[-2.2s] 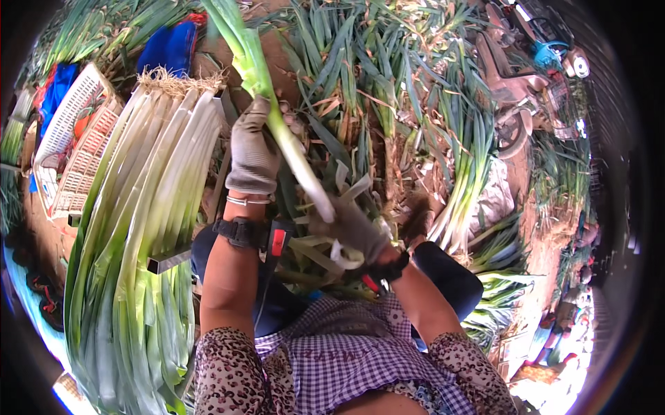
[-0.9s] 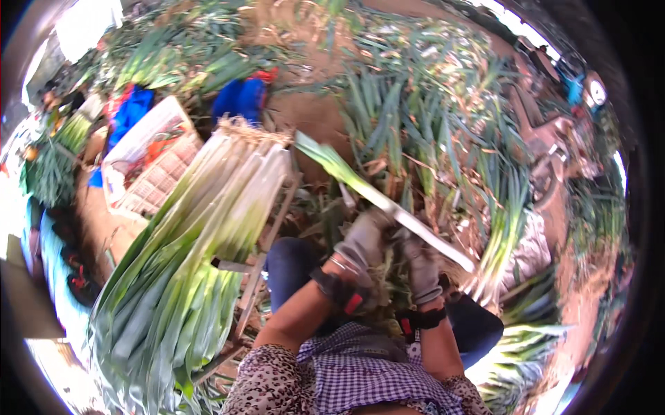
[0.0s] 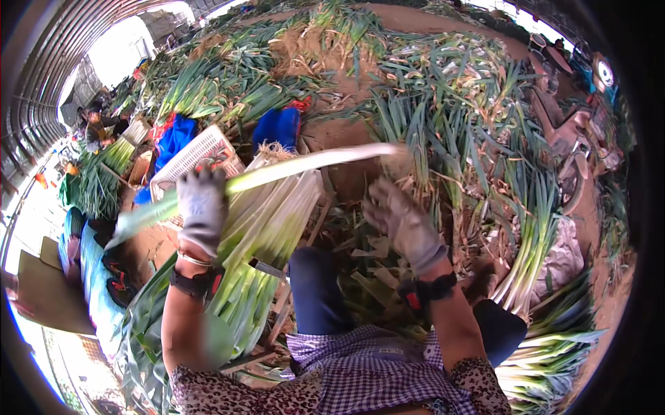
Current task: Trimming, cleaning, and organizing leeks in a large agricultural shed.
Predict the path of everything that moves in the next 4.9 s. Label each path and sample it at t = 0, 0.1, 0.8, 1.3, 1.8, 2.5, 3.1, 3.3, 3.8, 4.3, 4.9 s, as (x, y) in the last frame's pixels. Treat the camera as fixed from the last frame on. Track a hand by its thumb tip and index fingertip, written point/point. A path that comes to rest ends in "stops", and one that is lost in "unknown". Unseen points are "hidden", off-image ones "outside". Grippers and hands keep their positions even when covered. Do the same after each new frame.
leek with long white stalk: (255, 178) (235, 188) hidden hidden hidden hidden hidden hidden hidden hidden hidden
large leafy leek: hidden hidden (459, 206) (442, 197) (432, 195) (397, 218) (401, 211) (394, 207) (381, 210) (376, 202) (371, 192)
left hand: (215, 190)/(215, 175) (208, 205)/(204, 195) (381, 238)/(386, 224) (389, 245)/(392, 233) (396, 213)/(396, 208) (391, 211)/(391, 205) (395, 236)/(397, 228) (388, 280)/(393, 273) (369, 196)/(373, 193) (366, 188)/(363, 184) (358, 178)/(356, 170)
right hand: (404, 199)/(379, 185) (393, 219)/(378, 214) (440, 254)/(442, 254) (434, 239)/(436, 240) (424, 268)/(429, 263) (406, 276)/(410, 270) (410, 270)/(415, 261) (406, 264)/(414, 255) (411, 277)/(419, 264) (397, 209)/(400, 210) (420, 283)/(428, 267)

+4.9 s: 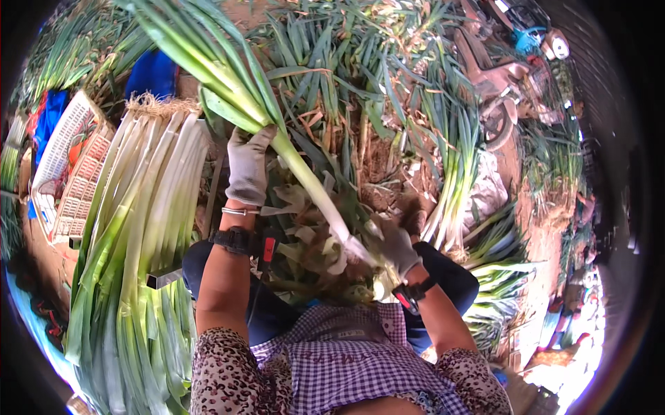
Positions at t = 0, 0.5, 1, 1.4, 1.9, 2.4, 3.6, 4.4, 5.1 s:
large leafy leek: (279, 140) (290, 156) (290, 157) (298, 168) (305, 141) (293, 149) (282, 165) (288, 167) (349, 209)
left hand: (263, 127)/(257, 115) (299, 145)/(300, 149) (301, 149)/(298, 154) (275, 153)/(289, 150) (300, 134)/(292, 123) (279, 128)/(275, 124) (285, 148)/(283, 151) (284, 142)/(294, 148) (321, 161)/(334, 162)
right hand: (357, 244)/(361, 223) (333, 222)/(338, 219) (368, 251)/(381, 219) (366, 260)/(359, 239) (320, 183)/(327, 159) (347, 259)/(355, 248) (378, 263)/(376, 236) (437, 239)/(429, 225) (399, 283)/(399, 260)

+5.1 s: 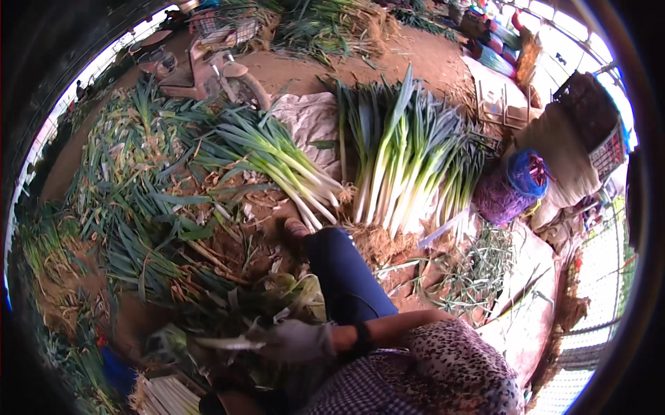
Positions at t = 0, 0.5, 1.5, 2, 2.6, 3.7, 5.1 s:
large leafy leek: (208, 342) (343, 128) hidden hidden hidden hidden hidden
large leafy leek: hidden hidden hidden (199, 240) (179, 230) (167, 346) (179, 355)
left hand: (183, 330)/(192, 315) (293, 207)/(285, 195) (217, 348)/(215, 341) (215, 356)/(212, 348) (212, 351)/(208, 343) (150, 359)/(148, 351) (157, 358)/(159, 348)
right hand: (262, 350)/(248, 337) (378, 227)/(380, 214) (381, 253)/(377, 243) (235, 272)/(235, 265) (207, 251)/(211, 248) (188, 358)/(182, 344) (174, 358)/(173, 357)

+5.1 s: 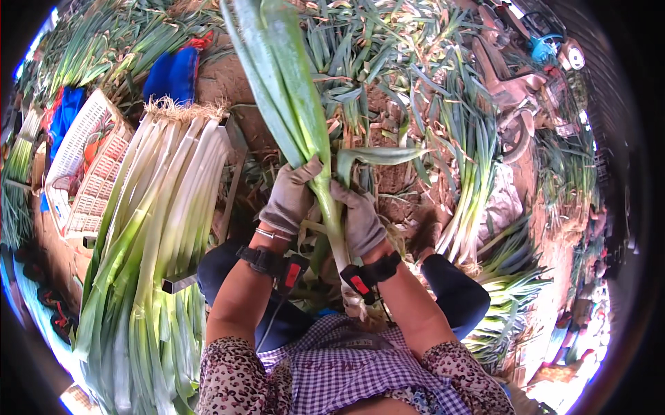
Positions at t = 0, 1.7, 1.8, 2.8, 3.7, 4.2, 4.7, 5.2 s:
large leafy leek: (320, 182) (284, 152) (286, 153) (421, 225) (114, 236) hidden hidden hidden
slender leek with bent leaves: hidden hidden hidden hidden hidden (358, 134) (375, 131) (377, 172)
left hand: (310, 155)/(320, 151) (283, 135)/(284, 140) (284, 136)/(285, 141) (387, 223)/(392, 195) (110, 256)/(100, 251) (314, 209)/(317, 178) (341, 220)/(342, 201) (342, 199)/(336, 193)
right hand: (327, 184)/(319, 177) (398, 296)/(400, 305) (401, 299)/(403, 309) (533, 288)/(510, 260) (375, 201)/(366, 200) (366, 192)/(370, 192) (374, 178)/(369, 181) (383, 252)/(379, 245)

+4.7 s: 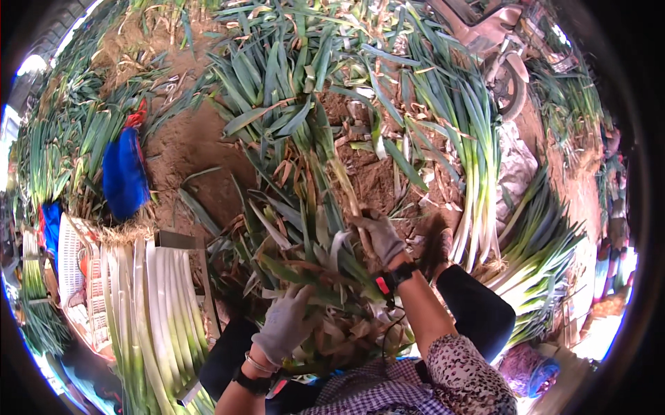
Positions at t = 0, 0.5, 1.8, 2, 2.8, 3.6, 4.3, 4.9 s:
slender leek with bent leaves: (335, 161) (337, 246) (253, 312) (253, 319) (239, 340) (210, 321) (213, 300) (196, 311)
left hand: (312, 311)/(307, 287) (310, 277)/(304, 267) (233, 302)/(229, 280) (225, 314)/(223, 294) (216, 345)/(212, 290) (186, 314)/(173, 280) (166, 334)/(146, 292) (169, 292)/(153, 270)
right hand: (351, 221)/(347, 225) (369, 331)/(365, 322) (252, 327)/(268, 306) (257, 317)/(267, 294) (254, 339)/(245, 330) (252, 339)/(252, 329) (327, 296)/(327, 286) (249, 335)/(239, 324)

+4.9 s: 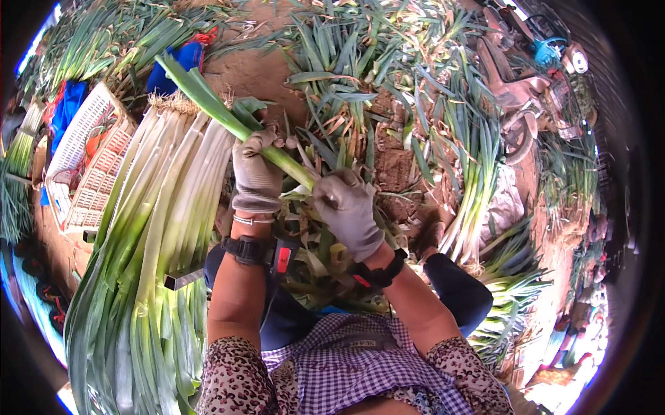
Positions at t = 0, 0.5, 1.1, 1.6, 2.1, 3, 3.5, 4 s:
slender leek with bent leaves: (279, 158) (276, 157) (298, 164) (294, 160) (268, 156) (275, 166) (279, 168) (273, 176)
left hand: (266, 131)/(259, 110) (268, 132)/(268, 121) (288, 138)/(292, 133) (286, 133)/(282, 129) (250, 120)/(243, 115) (231, 135)/(256, 111) (230, 137)/(266, 103) (231, 144)/(269, 106)
right hand: (310, 200)/(314, 180) (311, 210)/(315, 197) (325, 205)/(337, 196) (321, 224)/(313, 204) (361, 247)/(359, 232) (345, 221)/(349, 198) (317, 198)/(324, 187) (375, 196)/(368, 197)

